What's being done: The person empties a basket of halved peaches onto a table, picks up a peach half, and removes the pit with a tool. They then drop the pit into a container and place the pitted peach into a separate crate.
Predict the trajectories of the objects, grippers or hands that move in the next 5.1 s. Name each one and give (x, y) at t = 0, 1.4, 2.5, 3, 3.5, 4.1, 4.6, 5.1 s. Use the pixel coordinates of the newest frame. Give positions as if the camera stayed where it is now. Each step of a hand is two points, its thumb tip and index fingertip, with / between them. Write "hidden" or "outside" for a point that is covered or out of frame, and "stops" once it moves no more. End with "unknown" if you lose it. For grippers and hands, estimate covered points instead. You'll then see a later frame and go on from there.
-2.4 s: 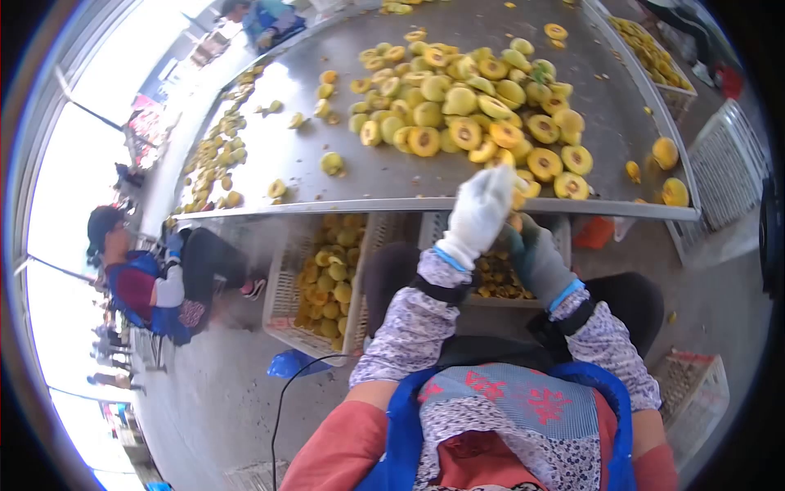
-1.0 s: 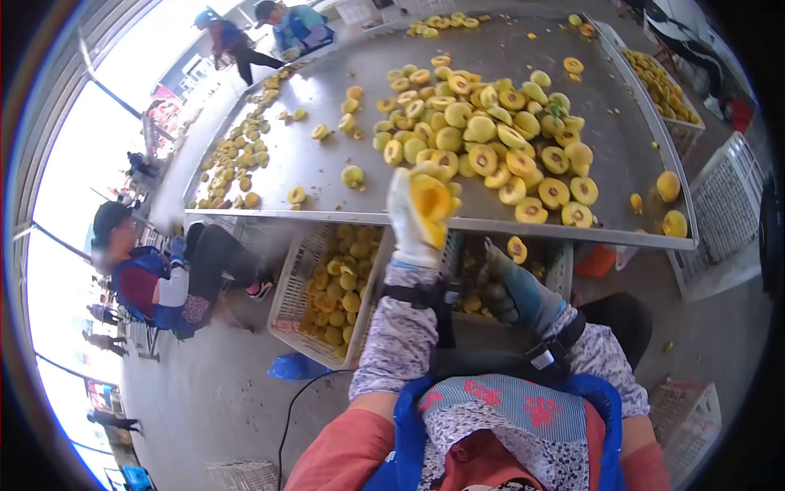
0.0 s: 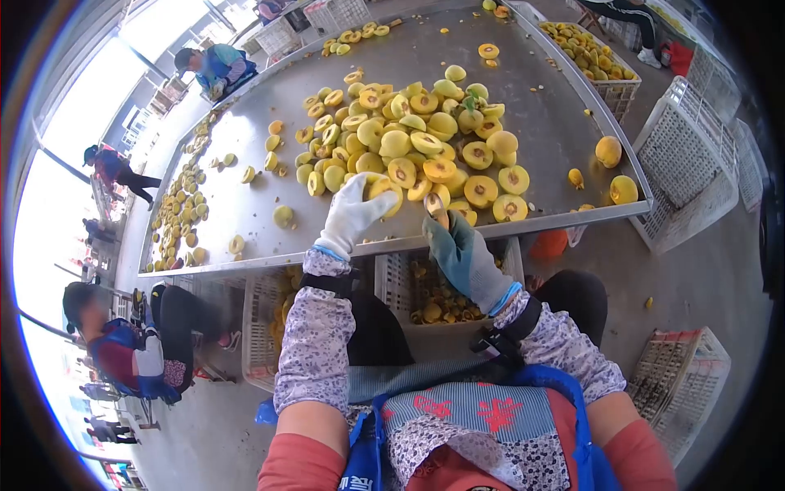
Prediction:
pitting tool with wooden handle: (439, 214) (419, 240) (418, 257) (426, 226) (436, 212) (423, 229) (423, 247) (414, 251)
yellow peach half: (384, 196) (409, 226) (365, 237) hidden hidden hidden hidden hidden
yellow peach half: (350, 186) (350, 186) (350, 186) (352, 185) (395, 201) (407, 218) (414, 233) (417, 236)
left hand: (392, 198)/(384, 184) (409, 217)/(407, 204) (340, 210)/(362, 205) (354, 180)/(334, 167) (394, 193)/(393, 183) (424, 210)/(401, 193) (413, 208)/(425, 209) (407, 199)/(432, 219)
right hand: (430, 228)/(428, 234) (412, 250)/(408, 251) (426, 259)/(427, 298) (431, 233)/(420, 263) (425, 225)/(419, 225) (419, 245)/(423, 237) (415, 257)/(419, 254) (420, 255)/(422, 287)

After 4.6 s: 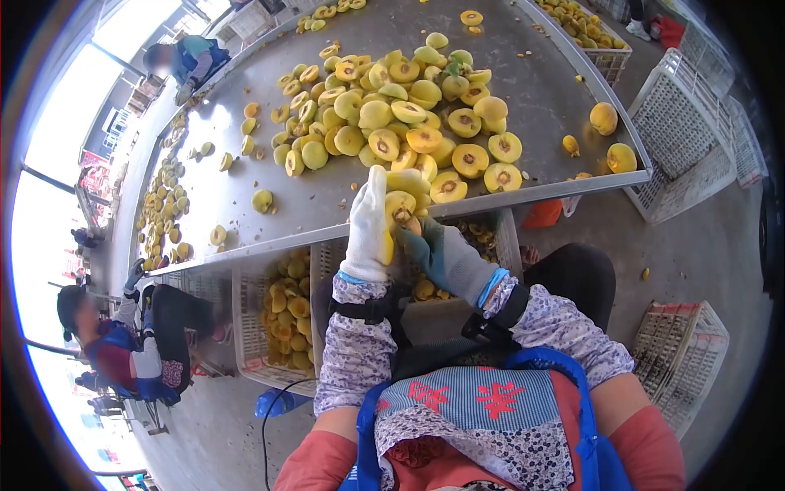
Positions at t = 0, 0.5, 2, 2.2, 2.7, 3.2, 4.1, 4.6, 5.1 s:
pitting tool with wooden handle: (411, 223) (401, 229) (420, 229) (412, 229) (394, 200) (400, 209) (402, 228) (392, 230) (422, 258)
yellow peach half: (314, 155) (314, 155) (314, 155) (306, 146) (340, 183) (385, 196) (393, 210) (396, 219) (309, 226)
left hand: (397, 181)/(410, 182) (389, 171)/(418, 192) (283, 187)/(265, 173) (333, 155)/(315, 134) (328, 155)/(352, 150) (393, 182)/(380, 161) (357, 181)/(398, 185) (377, 177)/(417, 204) (283, 199)/(296, 191)
right hand: (402, 234)/(406, 231) (407, 233)/(411, 267) (418, 242)/(435, 236) (412, 243)/(428, 235) (389, 220)/(392, 215) (388, 221)/(392, 225) (390, 230)/(391, 250) (400, 230)/(410, 280) (421, 270)/(427, 268)

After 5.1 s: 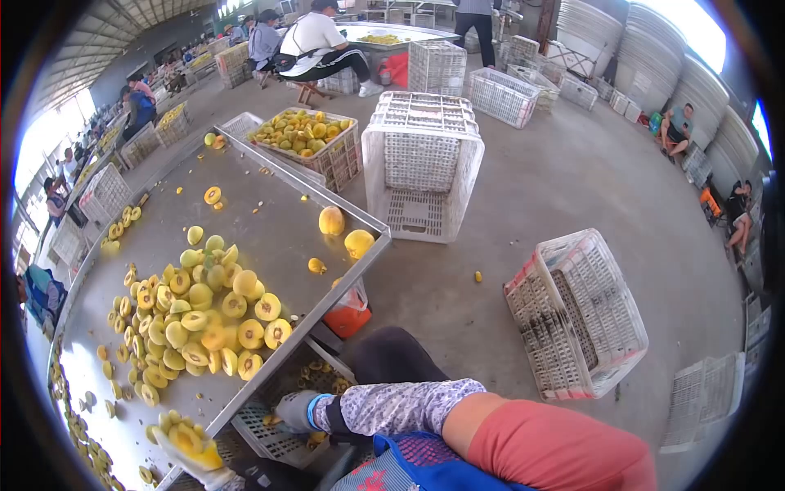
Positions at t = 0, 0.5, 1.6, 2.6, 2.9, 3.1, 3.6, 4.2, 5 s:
pitting tool with wooden handle: (272, 420) (247, 419) (228, 398) (236, 410) (243, 412) hidden hidden hidden (251, 404)
yellow peach half: hidden hidden (207, 400) (216, 406) (221, 405) (218, 407) (225, 421) (221, 406) hidden
left hand: (158, 428)/(162, 419) (148, 445)/(133, 443) (219, 395)/(201, 385) (203, 405)/(201, 391) (199, 398)/(204, 385) (199, 393)/(221, 398) (212, 410)/(239, 418) (185, 400)/(197, 388) (181, 374)/(166, 368)
right hand: (277, 429)/(284, 424) (251, 427)/(258, 416) (230, 415)/(233, 410) (232, 429)/(228, 417) (240, 423)/(239, 425) (241, 425)/(247, 439) (280, 408)/(276, 406) (278, 415)/(260, 410) (258, 415)/(264, 404)

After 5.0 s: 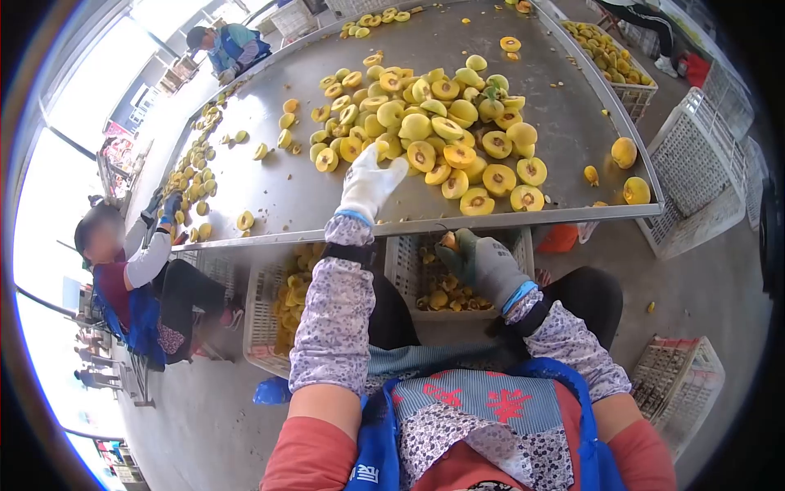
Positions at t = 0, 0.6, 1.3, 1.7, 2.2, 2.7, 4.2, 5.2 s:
pitting tool with wooden handle: (448, 238) (459, 204) (440, 216) (437, 230) (433, 237) (426, 246) (464, 209) hidden
yellow peach half: hidden (426, 176) (432, 201) (434, 211) (440, 222) (433, 230) hidden hidden
yellow peach half: hidden hidden hidden hidden hidden hidden (433, 183) (429, 209)
left hand: (403, 162)/(382, 148) (427, 172)/(427, 154) (443, 200)/(427, 177) (412, 186)/(437, 186) (440, 188)/(456, 206) (418, 195)/(442, 206) (448, 172)/(439, 165) (417, 189)/(437, 199)
right hand: (445, 253)/(458, 248) (452, 223)/(461, 215) (435, 239)/(429, 214) (428, 237)/(429, 241) (433, 243)/(435, 268) (430, 252)/(439, 285) (459, 225)/(468, 225) (429, 241)/(424, 239)

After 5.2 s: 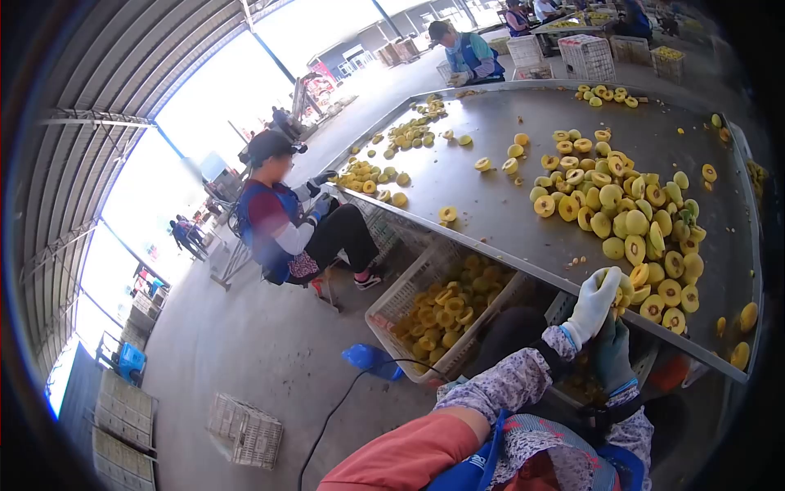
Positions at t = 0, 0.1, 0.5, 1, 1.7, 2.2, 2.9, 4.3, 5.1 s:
pitting tool with wooden handle: hidden hidden hidden (608, 327) (624, 311) (655, 300) (634, 295) hidden (587, 338)
yellow peach half: (617, 290) (617, 292) (624, 304) hidden hidden hidden hidden hidden hidden
yellow peach half: (634, 249) (634, 249) (634, 249) (634, 249) (634, 249) (634, 249) (630, 272) (628, 296) (557, 268)
greenish-yellow peach half: (613, 248) (613, 248) (613, 248) (613, 248) (613, 245) (615, 287) stops
left hand: (618, 269)/(625, 284) (620, 268)/(626, 285) (629, 275)/(631, 297) (515, 227)/(510, 227) (619, 266)/(614, 246) (642, 247)/(642, 212) (632, 271)/(642, 253) (630, 273)/(635, 286) (539, 241)/(559, 246)
right hand: (602, 314)/(595, 312) (603, 317)/(595, 315) (610, 317)/(605, 345) (599, 336)/(607, 340) (617, 320)/(622, 322) (646, 307)/(646, 310) (626, 304)/(625, 299) (618, 314)/(608, 338) (587, 350)/(591, 354)

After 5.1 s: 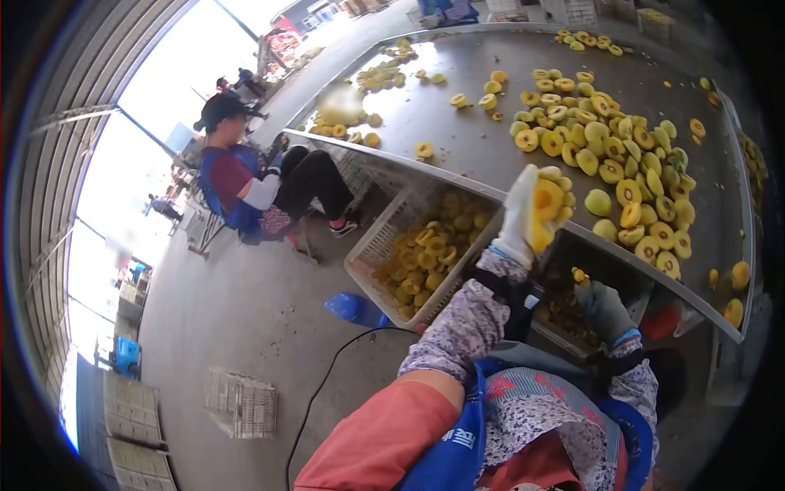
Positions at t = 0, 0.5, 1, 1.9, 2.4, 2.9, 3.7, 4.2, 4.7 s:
pitting tool with wooden handle: (580, 277) (611, 267) (627, 242) (608, 250) (613, 244) (617, 252) (612, 260) (605, 258) (613, 264)
yellow peach half: (599, 203) (599, 203) (610, 195) (620, 232) (623, 235) (622, 243) (619, 253) (613, 252) (628, 257)
left hand: (528, 170)/(549, 176) (589, 195)/(588, 167) (617, 201)/(617, 186) (616, 210)/(624, 219) (630, 208)/(637, 228) (629, 214)/(638, 237) (631, 227)/(630, 254) (622, 223)/(627, 249) (640, 227)/(639, 257)
right hand: (581, 290)/(585, 294) (604, 278)/(612, 281) (620, 251)/(622, 253) (601, 248)/(590, 252) (619, 244)/(595, 267) (620, 249)/(608, 291) (614, 258)/(603, 299) (607, 261)/(592, 294) (615, 264)/(598, 294)

